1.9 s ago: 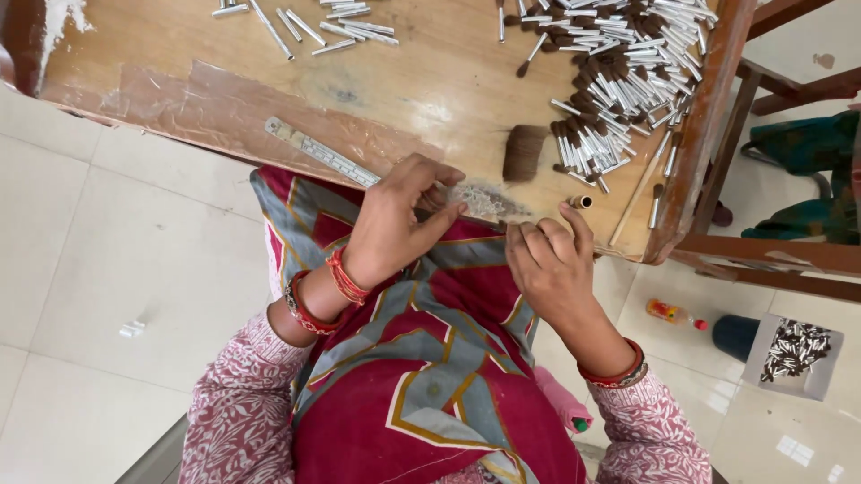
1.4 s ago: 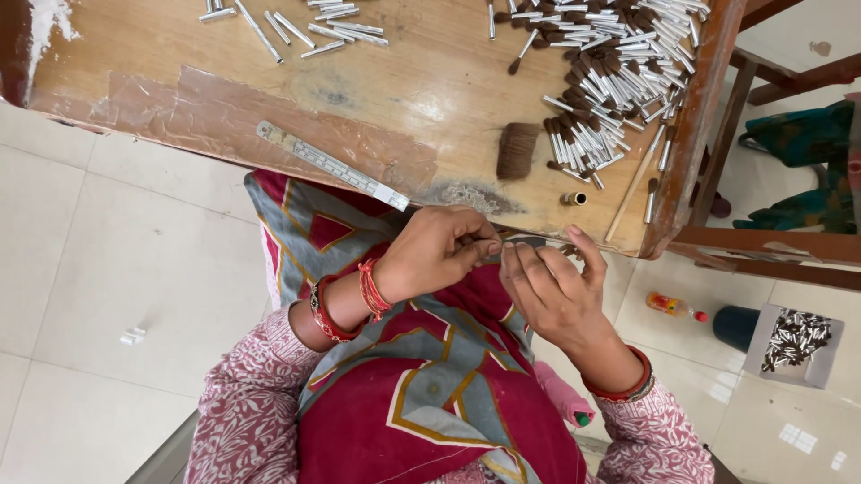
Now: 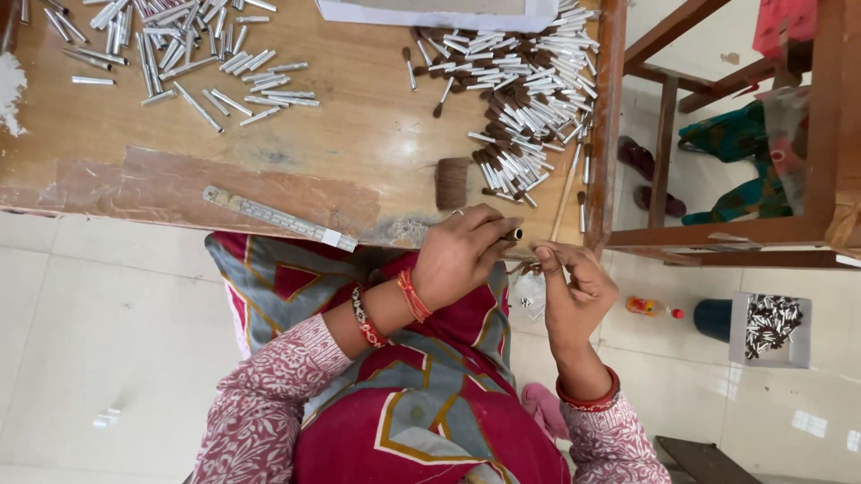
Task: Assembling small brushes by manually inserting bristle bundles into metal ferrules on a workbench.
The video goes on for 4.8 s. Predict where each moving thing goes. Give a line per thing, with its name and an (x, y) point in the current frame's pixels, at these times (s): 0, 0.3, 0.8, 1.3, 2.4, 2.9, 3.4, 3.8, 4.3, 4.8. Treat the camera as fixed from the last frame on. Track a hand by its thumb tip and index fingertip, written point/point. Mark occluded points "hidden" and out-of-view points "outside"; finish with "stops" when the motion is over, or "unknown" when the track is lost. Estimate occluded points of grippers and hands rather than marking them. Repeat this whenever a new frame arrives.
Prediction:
small brass cylindrical mould: (514, 234) (484, 251) (468, 256) (460, 262) (474, 233) (470, 235) (470, 228) (470, 227) (464, 230) (474, 241)
small tuft of brown bristles: (530, 251) (494, 252) (472, 254) (465, 259) (476, 230) (471, 232) (471, 225) (470, 225) (472, 232) (475, 240)
left hand: (506, 243)/(513, 222) (470, 261)/(473, 243) (456, 268)/(463, 250) (453, 275)/(451, 233) (296, 117)/(301, 100) (280, 117)/(271, 106) (306, 143)/(303, 135) (390, 202)/(380, 185) (462, 258)/(446, 232) (474, 259)/(456, 232)
right hand: (541, 252)/(543, 244) (507, 253)/(504, 244) (481, 267)/(483, 238) (466, 286)/(470, 249) (470, 240)/(473, 224) (463, 239)/(469, 223) (464, 237)/(473, 222) (461, 238)/(467, 224) (478, 241)/(475, 217) (482, 256)/(474, 230)

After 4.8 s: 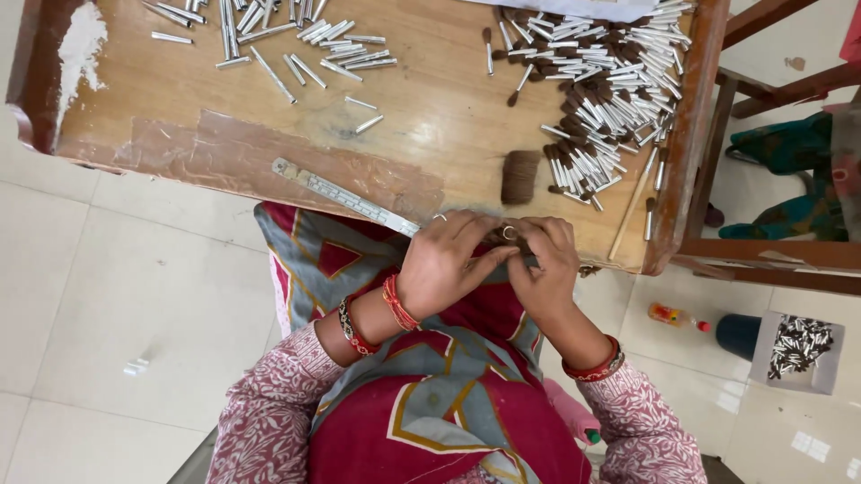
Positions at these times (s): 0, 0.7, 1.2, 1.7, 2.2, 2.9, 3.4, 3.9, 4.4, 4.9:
silver metal ferrule: (369, 124) (369, 124) (369, 124) (369, 124) (369, 124) (369, 124) (369, 124) (418, 185) (475, 254) (497, 274)
small tuft of brown bristles: (510, 233) (504, 228) (500, 228) (513, 230) (502, 263) (496, 265) (486, 279) (493, 269) (492, 266) (500, 270)
left hand: (509, 252)/(493, 223) (499, 241)/(494, 222) (489, 244)/(488, 225) (500, 259)/(488, 231) (486, 260)/(504, 268) (477, 263)/(481, 265) (477, 284)/(484, 286) (360, 120)/(365, 118) (472, 254)/(479, 235) (480, 261)/(483, 258)
right hand: (514, 250)/(509, 223) (514, 243)/(511, 219) (502, 236)/(500, 217) (525, 232)/(526, 225) (516, 262)/(518, 251) (503, 299)/(495, 282) (497, 290)/(489, 271) (511, 274)/(501, 261) (507, 278)/(509, 269) (508, 275)/(513, 264)

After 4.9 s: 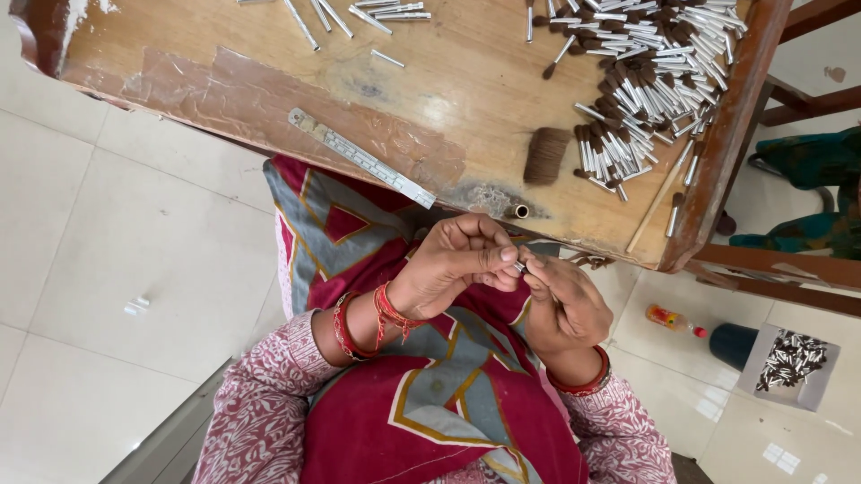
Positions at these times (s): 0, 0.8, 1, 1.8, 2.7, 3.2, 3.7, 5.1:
silver metal ferrule: (518, 266) (513, 255) (513, 258) (514, 261) (514, 252) (502, 237) (484, 197) (506, 197)
left hand: (503, 251)/(506, 248) (499, 244)/(501, 242) (497, 245)/(500, 241) (497, 253)/(500, 245) (495, 247)/(496, 239) (496, 237)/(503, 229) (479, 202)/(484, 192) (499, 209)/(498, 191)
right hand: (531, 269)/(537, 258) (523, 270)/(524, 245) (519, 270)/(523, 245) (532, 274)/(539, 253) (513, 284)/(534, 241) (598, 233)/(617, 224) (675, 169)/(700, 158) (664, 214)/(695, 187)

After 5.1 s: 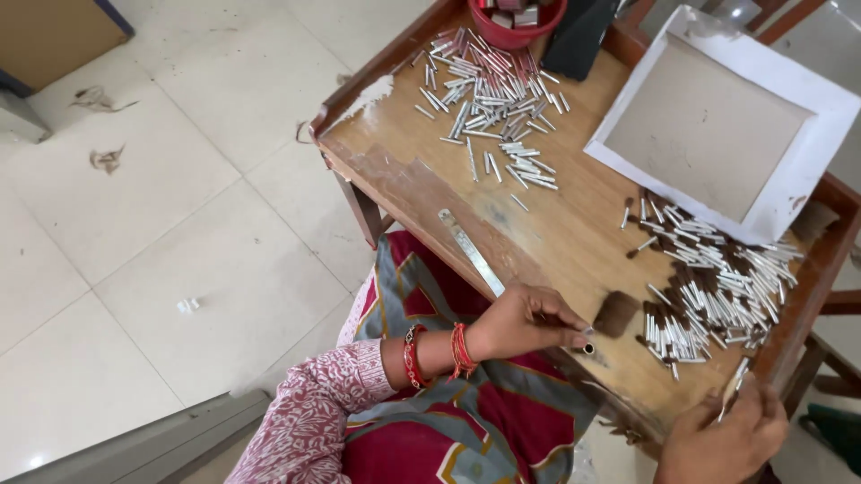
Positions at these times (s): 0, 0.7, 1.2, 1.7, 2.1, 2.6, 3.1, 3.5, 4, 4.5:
silver metal ferrule: (587, 331) (585, 364) (583, 368) (579, 361) (549, 346) (533, 327) (530, 327) (694, 354) hidden hidden
small tuft of brown bristles: hidden hidden hidden hidden (543, 337) (525, 317) (522, 317) hidden hidden hidden
left hand: (577, 338)/(579, 325) (575, 376)/(584, 366) (575, 378)/(579, 367) (564, 379)/(569, 357) (516, 340)/(520, 324) (486, 306)/(511, 289) (485, 308)/(509, 291) (586, 310)/(590, 292) (625, 328)/(639, 317) (621, 346)/(660, 307)
right hand: (718, 399)/(748, 384) (589, 373)/(595, 357) (597, 367)/(598, 362) (575, 373)/(582, 369) (553, 358)/(555, 343) (536, 338)/(541, 325) (533, 341)/(536, 325) (684, 348)/(696, 339) (643, 384)/(629, 358) (626, 375)/(628, 362)

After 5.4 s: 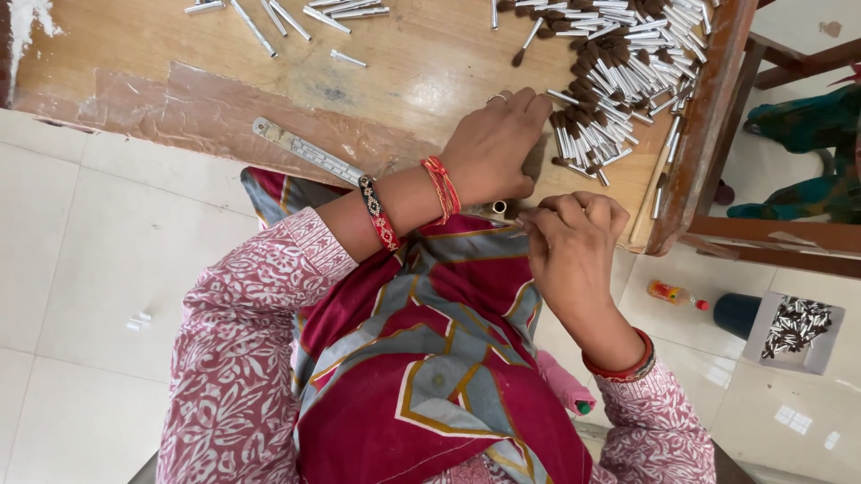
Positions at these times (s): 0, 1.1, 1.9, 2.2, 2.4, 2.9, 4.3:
small tuft of brown bristles: (519, 219) (502, 241) (499, 265) (516, 226) (514, 217) (502, 214) (507, 207)
left hand: (522, 179)/(539, 114) (495, 256)/(497, 233) (489, 270)/(492, 271) (486, 235)/(481, 191) (487, 221)/(494, 200) (486, 223)/(495, 206) (345, 67)/(352, 71)
right hand: (531, 226)/(526, 217) (515, 250)/(511, 239) (509, 270)/(508, 259) (533, 234)/(536, 224) (529, 218)/(527, 210) (510, 226)/(512, 206) (499, 218)/(499, 201)

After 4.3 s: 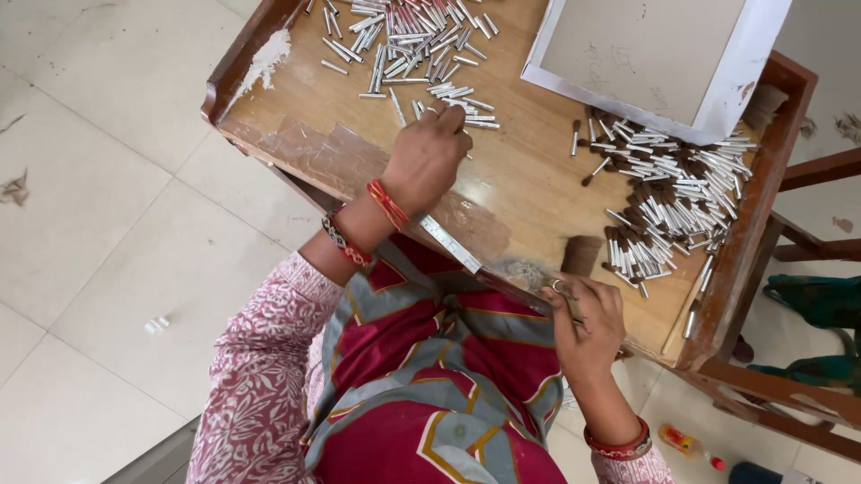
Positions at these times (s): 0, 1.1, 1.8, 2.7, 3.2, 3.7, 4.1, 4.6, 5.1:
silver metal ferrule: (512, 142) (512, 142) (512, 142) (512, 142) (512, 142) (512, 142) (512, 142) (512, 142) (535, 189)
small tuft of brown bristles: (558, 285) (549, 285) (550, 282) (561, 287) (555, 320) (547, 319) (542, 322) (554, 325) (559, 317)
left hand: (456, 150)/(460, 154) (548, 302)/(544, 275) (540, 294)/(542, 276) (544, 305)/(541, 278) (542, 316)/(553, 325) (531, 312)/(533, 315) (535, 325)/(536, 326) (501, 235)/(503, 232) (506, 202)/(528, 176)
right hand: (548, 292)/(553, 278) (550, 303)/(550, 281) (552, 300)/(554, 278) (573, 295)/(574, 287) (566, 326)/(568, 316) (553, 338)/(552, 322) (543, 339)/(549, 312) (562, 328)/(562, 315) (571, 324)/(571, 313)

